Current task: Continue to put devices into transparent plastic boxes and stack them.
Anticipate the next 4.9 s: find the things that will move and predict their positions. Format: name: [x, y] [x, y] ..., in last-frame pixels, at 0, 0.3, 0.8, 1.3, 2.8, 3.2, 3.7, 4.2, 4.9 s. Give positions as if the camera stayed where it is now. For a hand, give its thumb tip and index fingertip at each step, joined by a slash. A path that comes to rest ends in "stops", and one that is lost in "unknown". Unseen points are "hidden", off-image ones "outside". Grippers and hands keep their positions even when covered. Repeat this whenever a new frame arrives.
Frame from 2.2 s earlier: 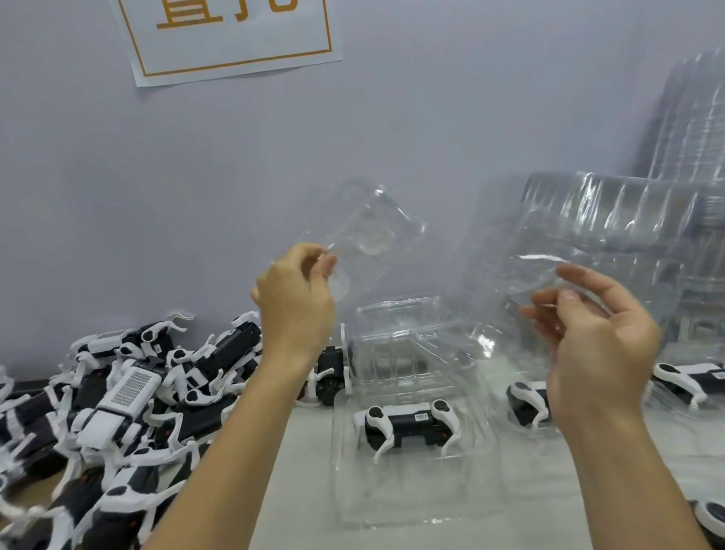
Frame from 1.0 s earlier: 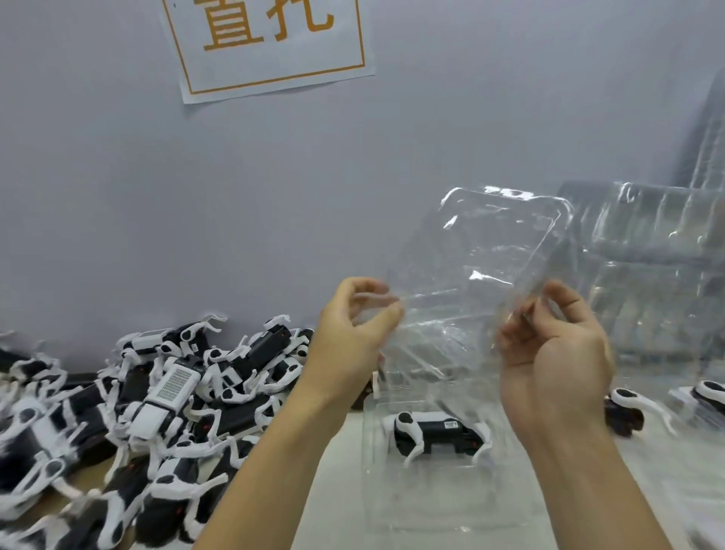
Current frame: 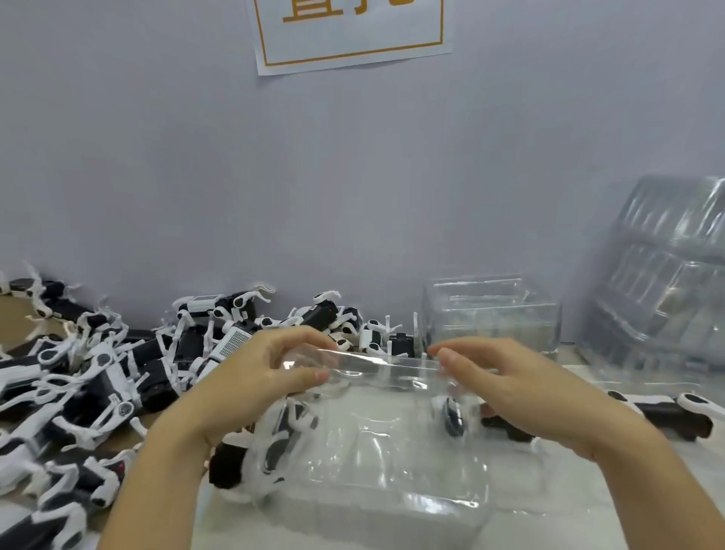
clear plastic tray: [372, 437] [306, 390] [313, 407] [335, 422] [396, 422] [412, 432] [416, 434] stops
black and white robot dog: [283, 431] [283, 431] [283, 431] [283, 431] [294, 389] [296, 406] [296, 416] [285, 371] [273, 313]
left hand: [333, 374]/[342, 354] [263, 351]/[273, 332] [274, 365]/[286, 347] [301, 372]/[314, 357] [283, 363]/[280, 359] [280, 377]/[272, 344] [309, 383]/[285, 359] [279, 333]/[259, 335] [233, 306]/[243, 313]
right hand: [441, 349]/[421, 356] [407, 376]/[396, 361] [419, 424]/[402, 418] [424, 436]/[392, 392] [434, 367]/[439, 319] [445, 378]/[450, 333] [450, 380]/[452, 335] [454, 377]/[456, 333] [447, 381]/[451, 336]

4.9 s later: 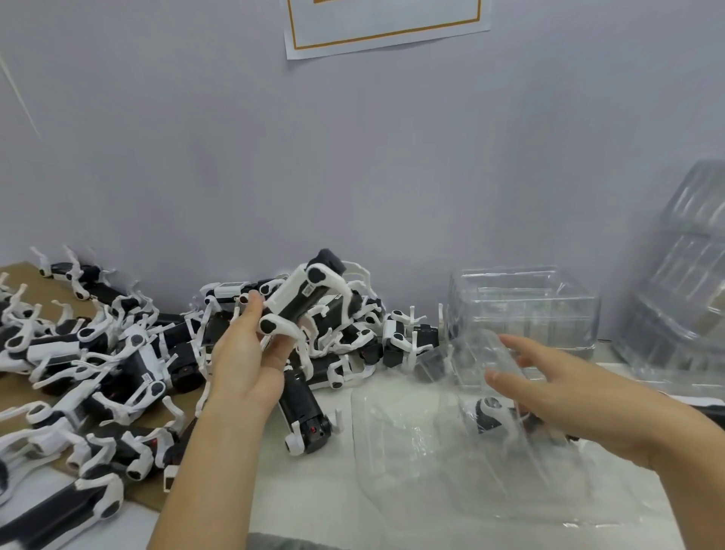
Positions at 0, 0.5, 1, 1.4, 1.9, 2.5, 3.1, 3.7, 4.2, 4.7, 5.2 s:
clear plastic tray: [451, 429] [452, 462] [452, 462] [452, 462] [452, 462] [452, 462] [444, 433] [439, 379] [441, 382] [451, 376] [457, 381]
black and white robot dog: [304, 297] [393, 311] [452, 310] [451, 309] [460, 302] [464, 301] [491, 280] [462, 276] [447, 338] [451, 352] [457, 362]
black and white robot dog: [304, 414] [304, 414] [304, 414] [307, 432] [178, 327] [204, 391] stops
left hand: [262, 290]/[271, 298] [368, 270]/[352, 273] [316, 294]/[306, 303] [323, 405]/[295, 368] [217, 341]/[175, 297] [332, 311]/[329, 303] [401, 399]/[403, 370] [389, 326]/[385, 320] [396, 309]/[400, 327] [415, 326]/[399, 342] [415, 342]/[409, 334]
right hand: [479, 372]/[483, 327] [452, 342]/[451, 264] [444, 330]/[439, 287] [444, 332]/[439, 287] [452, 327]/[447, 284] [458, 325]/[450, 282] [484, 302]/[481, 263] [474, 303]/[454, 256] [453, 353]/[432, 333] [453, 363]/[438, 341] [450, 365]/[439, 351]

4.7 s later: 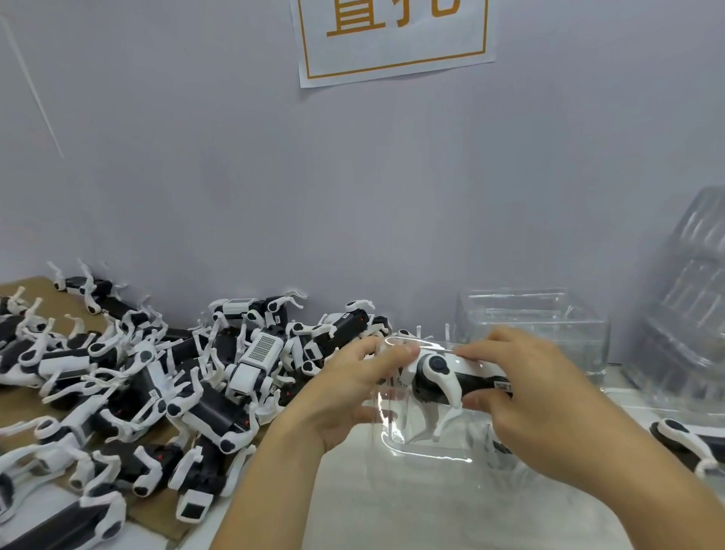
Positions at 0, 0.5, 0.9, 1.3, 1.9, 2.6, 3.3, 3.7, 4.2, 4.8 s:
clear plastic tray: [459, 403] [465, 407] [463, 402] [464, 401] [452, 385] [464, 381] [450, 385] [448, 386] [452, 389] [450, 410]
black and white robot dog: [459, 376] [465, 387] [463, 385] [464, 384] [442, 360] [450, 361] [441, 366] [439, 369] [443, 375] [443, 401]
left hand: [422, 349]/[406, 363] [423, 365]/[416, 356] [420, 364]/[420, 351] [418, 367]/[418, 353] [390, 353]/[396, 330] [399, 351]/[403, 328] [391, 346]/[388, 324] [394, 341]/[393, 326] [417, 359]/[393, 330] [450, 439]/[438, 360]
right hand: [461, 388]/[446, 365] [457, 390]/[447, 375] [452, 388]/[444, 357] [449, 391]/[455, 364] [515, 337]/[500, 314] [508, 339]/[511, 309] [498, 348]/[507, 315] [488, 364]/[493, 322] [489, 363]/[499, 320] [466, 368]/[491, 321]

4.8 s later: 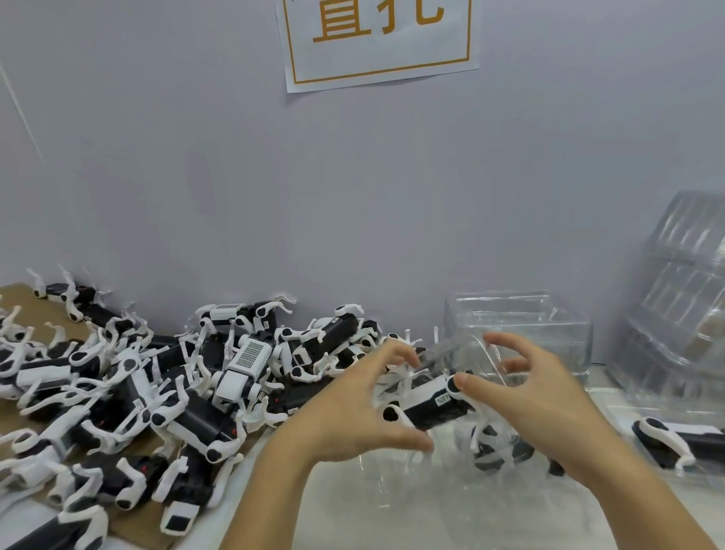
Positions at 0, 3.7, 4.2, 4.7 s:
clear plastic tray: [436, 414] [435, 303] [483, 261] [428, 298]
black and white robot dog: [431, 405] [398, 297] [438, 261] [411, 295]
left hand: [437, 442]/[425, 364] [443, 320]/[403, 280] [544, 337]/[453, 253] [485, 339]/[421, 282]
right hand: [452, 371]/[477, 325] [463, 299]/[430, 283] unknown

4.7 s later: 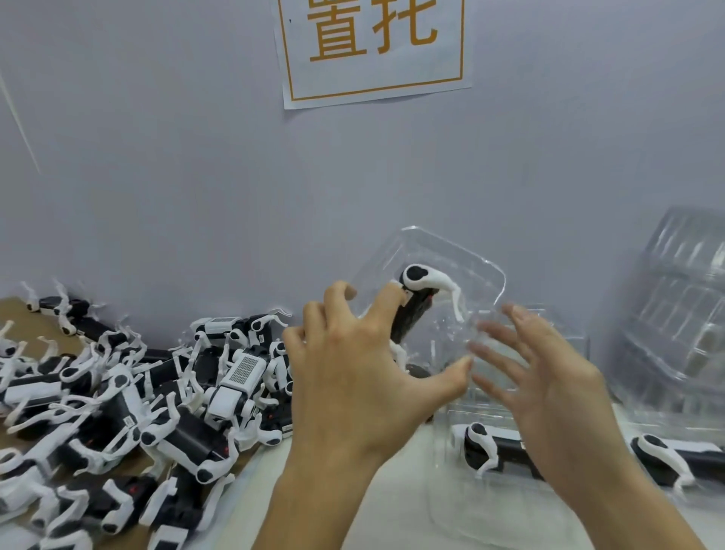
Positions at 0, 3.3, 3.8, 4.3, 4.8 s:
clear plastic tray: [425, 312] outside stops
black and white robot dog: [408, 308] outside stops

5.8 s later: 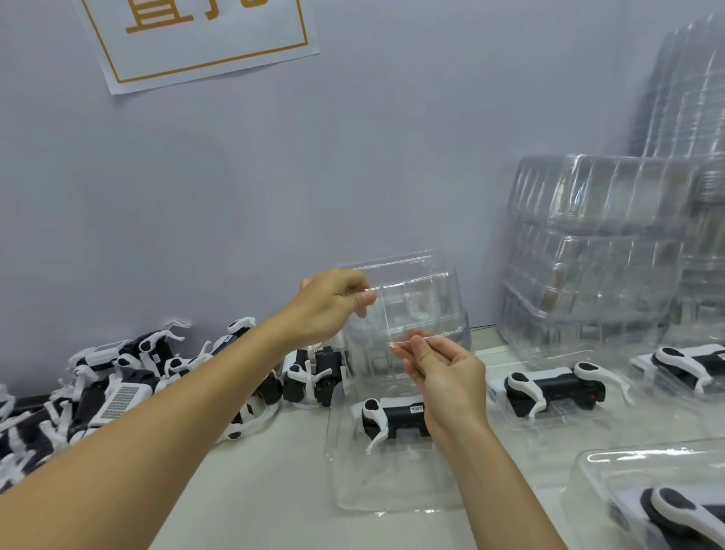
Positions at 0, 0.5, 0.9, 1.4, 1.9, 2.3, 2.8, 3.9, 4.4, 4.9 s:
clear plastic tray: [399, 304] [397, 303] [396, 302] [401, 302] [389, 256] [292, 255] [253, 343] [207, 425] [218, 494] [216, 503]
left hand: [371, 289]/[368, 303] [367, 297]/[366, 311] [364, 298]/[365, 311] [371, 294]/[369, 306] [335, 246]/[342, 257] [240, 286]/[254, 297] [216, 361]/[225, 363] [152, 405]/[152, 353] [190, 465]/[181, 412] [221, 349]/[203, 337]
right hand: [410, 340]/[405, 336] [408, 344]/[400, 341] [407, 348]/[398, 338] [410, 345]/[403, 342] [415, 352]/[407, 351] [415, 341]/[406, 337] [452, 316]/[455, 301] [264, 414]/[271, 388] [286, 436]/[290, 396] [303, 410]/[300, 387]

